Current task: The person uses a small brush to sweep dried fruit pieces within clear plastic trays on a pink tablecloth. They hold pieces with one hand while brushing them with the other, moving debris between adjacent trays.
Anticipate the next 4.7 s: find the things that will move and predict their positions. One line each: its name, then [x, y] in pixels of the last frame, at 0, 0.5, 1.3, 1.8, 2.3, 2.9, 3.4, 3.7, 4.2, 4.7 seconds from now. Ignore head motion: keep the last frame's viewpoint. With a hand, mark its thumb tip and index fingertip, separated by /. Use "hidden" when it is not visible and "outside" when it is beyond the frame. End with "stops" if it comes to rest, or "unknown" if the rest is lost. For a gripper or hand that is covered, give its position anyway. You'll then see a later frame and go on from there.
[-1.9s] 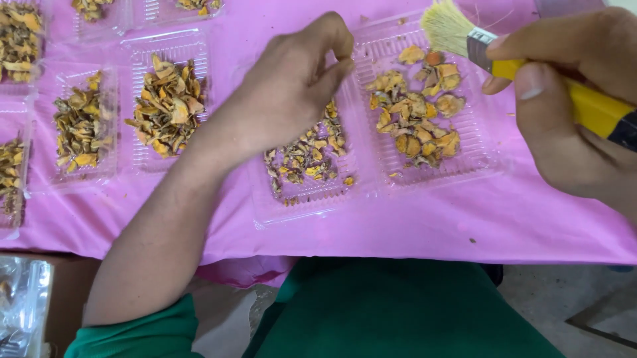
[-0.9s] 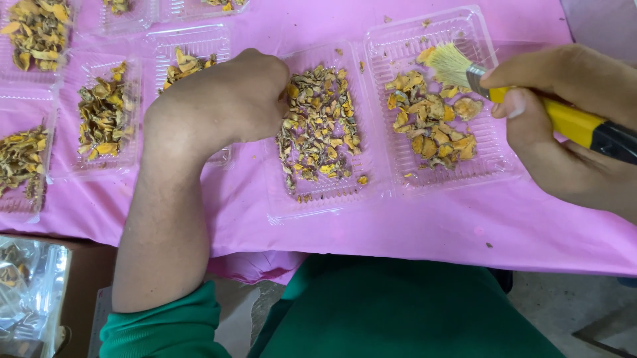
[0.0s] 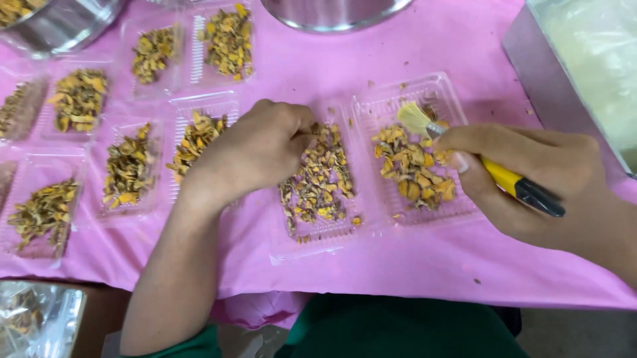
yellow-handled paintbrush: [474, 157] [459, 125] [456, 141] [466, 148] [489, 169] [483, 185] [465, 179] [480, 184] [476, 184] [479, 164]
dried orange fruit slice: hidden [401, 126] [423, 150] [389, 133] [365, 114] [375, 121] [377, 120] hidden hidden hidden
left hand: [304, 140]/[298, 162] [398, 129]/[385, 152] [409, 156]/[405, 166] [381, 143]/[372, 152] [362, 120]/[342, 131] [368, 128]/[351, 141] [376, 136]/[359, 143] [375, 133]/[364, 145] [392, 168]/[383, 173] [344, 150]/[346, 150]
right hand: [461, 154]/[445, 149] [427, 161]/[424, 134] [425, 161]/[428, 164] [446, 148]/[436, 125] [475, 172]/[452, 151] [476, 174]/[460, 154] [470, 180]/[455, 167] [469, 183]/[459, 170] [460, 171]/[453, 166] [463, 156]/[458, 153]

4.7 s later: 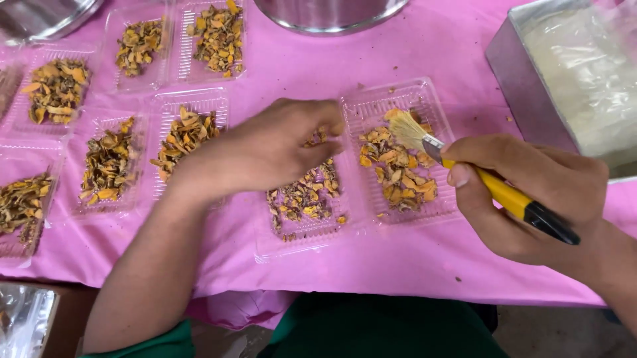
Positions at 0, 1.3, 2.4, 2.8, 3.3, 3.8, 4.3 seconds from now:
yellow-handled paintbrush: [473, 171] [458, 179] [454, 181] [459, 182] [472, 190] [451, 218] [464, 153]
dried orange fruit slice: hidden hidden hidden [340, 123] [371, 141] [371, 138] [385, 153]
left hand: [341, 154]/[344, 154] [287, 135]/[291, 139] [309, 144]/[314, 160] [327, 131]/[327, 140] [367, 143]/[360, 156] [365, 142]/[362, 153] [378, 154]/[373, 168]
right hand: [458, 163]/[453, 160] [443, 173]/[436, 167] [440, 175]/[433, 170] [445, 176]/[436, 167] [457, 190]/[453, 171] [439, 207]/[436, 197] [450, 172]/[431, 161]

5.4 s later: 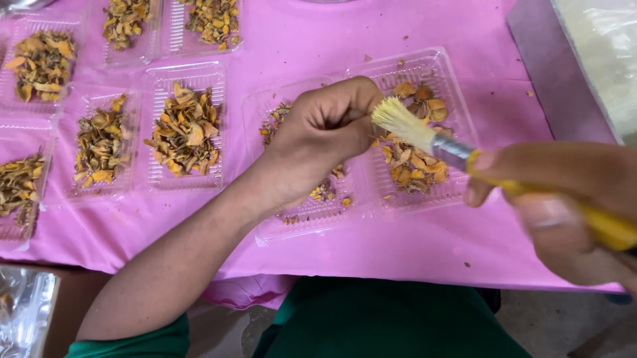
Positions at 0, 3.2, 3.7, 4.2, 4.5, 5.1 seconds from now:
yellow-handled paintbrush: [498, 176] hidden hidden [510, 84] [468, 96] [452, 113]
left hand: [381, 124]/[379, 137] [318, 140]/[318, 132] [280, 105]/[283, 114] [282, 121]/[296, 129] [313, 161]/[319, 139] [322, 144]/[320, 144]

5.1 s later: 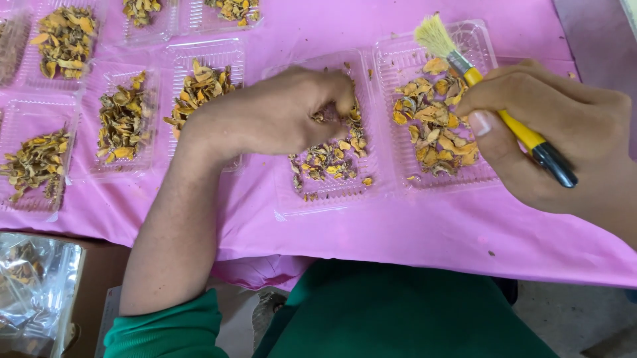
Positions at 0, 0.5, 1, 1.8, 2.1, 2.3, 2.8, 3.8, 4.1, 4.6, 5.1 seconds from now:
yellow-handled paintbrush: [493, 99] [482, 113] [537, 118] [502, 150] [543, 67] [496, 93] [497, 104] [597, 104] [548, 135] [521, 164] [544, 110]
dried orange fruit slice: hidden hidden [390, 82] [394, 79] [434, 100] [446, 113] [447, 112] [423, 97] [406, 86] [412, 91] hidden
left hand: [346, 129]/[343, 130] [324, 124]/[317, 134] [386, 82]/[383, 92] [394, 79]/[404, 75] [422, 103]/[425, 108] [434, 113]/[438, 127] [432, 116]/[451, 122] [415, 98]/[411, 114] [398, 84]/[397, 95] [402, 91]/[404, 101] [375, 125]/[362, 132]
right hand: [481, 113]/[466, 112] [472, 120]/[454, 121] [535, 118]/[511, 66] [504, 170]/[476, 139] [510, 85]/[479, 62] [447, 113]/[454, 107] [453, 122]/[457, 123] outside/[615, 166] [588, 163]/[544, 128] [528, 186]/[494, 155] [549, 132]/[526, 102]

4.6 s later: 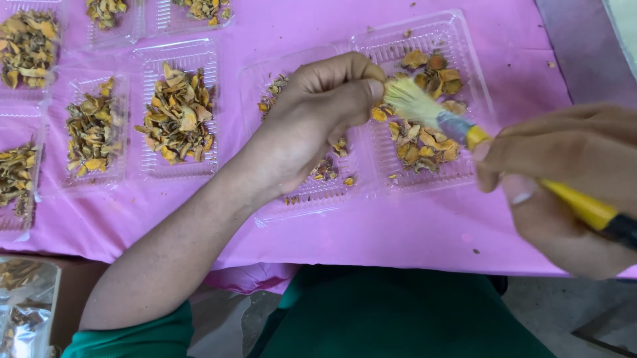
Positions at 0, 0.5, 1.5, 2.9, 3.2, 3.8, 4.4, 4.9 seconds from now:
yellow-handled paintbrush: [503, 159] [523, 103] [467, 107] [508, 96] [505, 143] [474, 167] [519, 92] [491, 103]
dried orange fruit slice: hidden hidden [384, 146] [400, 111] [401, 110] [402, 110] [403, 109] [425, 133]
left hand: [378, 89]/[381, 99] [354, 124]/[340, 132] [369, 152]/[353, 158] [394, 112]/[389, 130] [385, 98]/[393, 99] [361, 80]/[377, 80] [386, 119]/[389, 129] [411, 151]/[412, 145]
right hand: [511, 182]/[476, 151] [530, 125]/[505, 95] [472, 125]/[435, 128] [504, 117]/[474, 103] [555, 165]/[499, 130] [474, 206]/[444, 174] [517, 101]/[476, 82] [430, 126]/[439, 129]

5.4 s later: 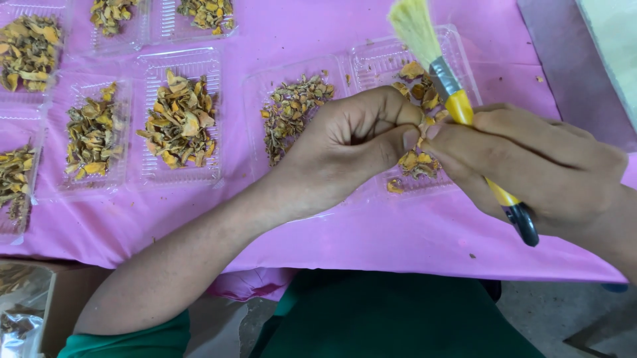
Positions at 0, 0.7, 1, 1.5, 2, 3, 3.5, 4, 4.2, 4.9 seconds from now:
yellow-handled paintbrush: [468, 121] [497, 162] [483, 178] [524, 117] [504, 130] [492, 133] [467, 87] [508, 61] [491, 69] [488, 152]
dried orange fruit slice: [423, 130] [387, 86] [382, 88] hidden hidden hidden hidden hidden hidden hidden
dried orange fruit slice: hidden hidden hidden hidden hidden hidden [419, 118] [447, 87] [436, 96] [380, 65]
left hand: [415, 135]/[421, 141] [389, 92]/[384, 110] [374, 93]/[380, 107] [281, 49]/[275, 45] [293, 119]/[268, 128] [339, 112]/[313, 132] [415, 112]/[393, 137] [444, 86]/[443, 100] [428, 91]/[425, 108] [381, 83]/[364, 94]
right hand: [435, 129]/[437, 137] [447, 121]/[413, 117] [466, 175]/[499, 233] [532, 129]/[509, 88] [494, 129]/[475, 107] [489, 127]/[462, 114] [421, 121]/[424, 100] [446, 91]/[458, 75] [442, 95]/[449, 82] [492, 160]/[470, 136]

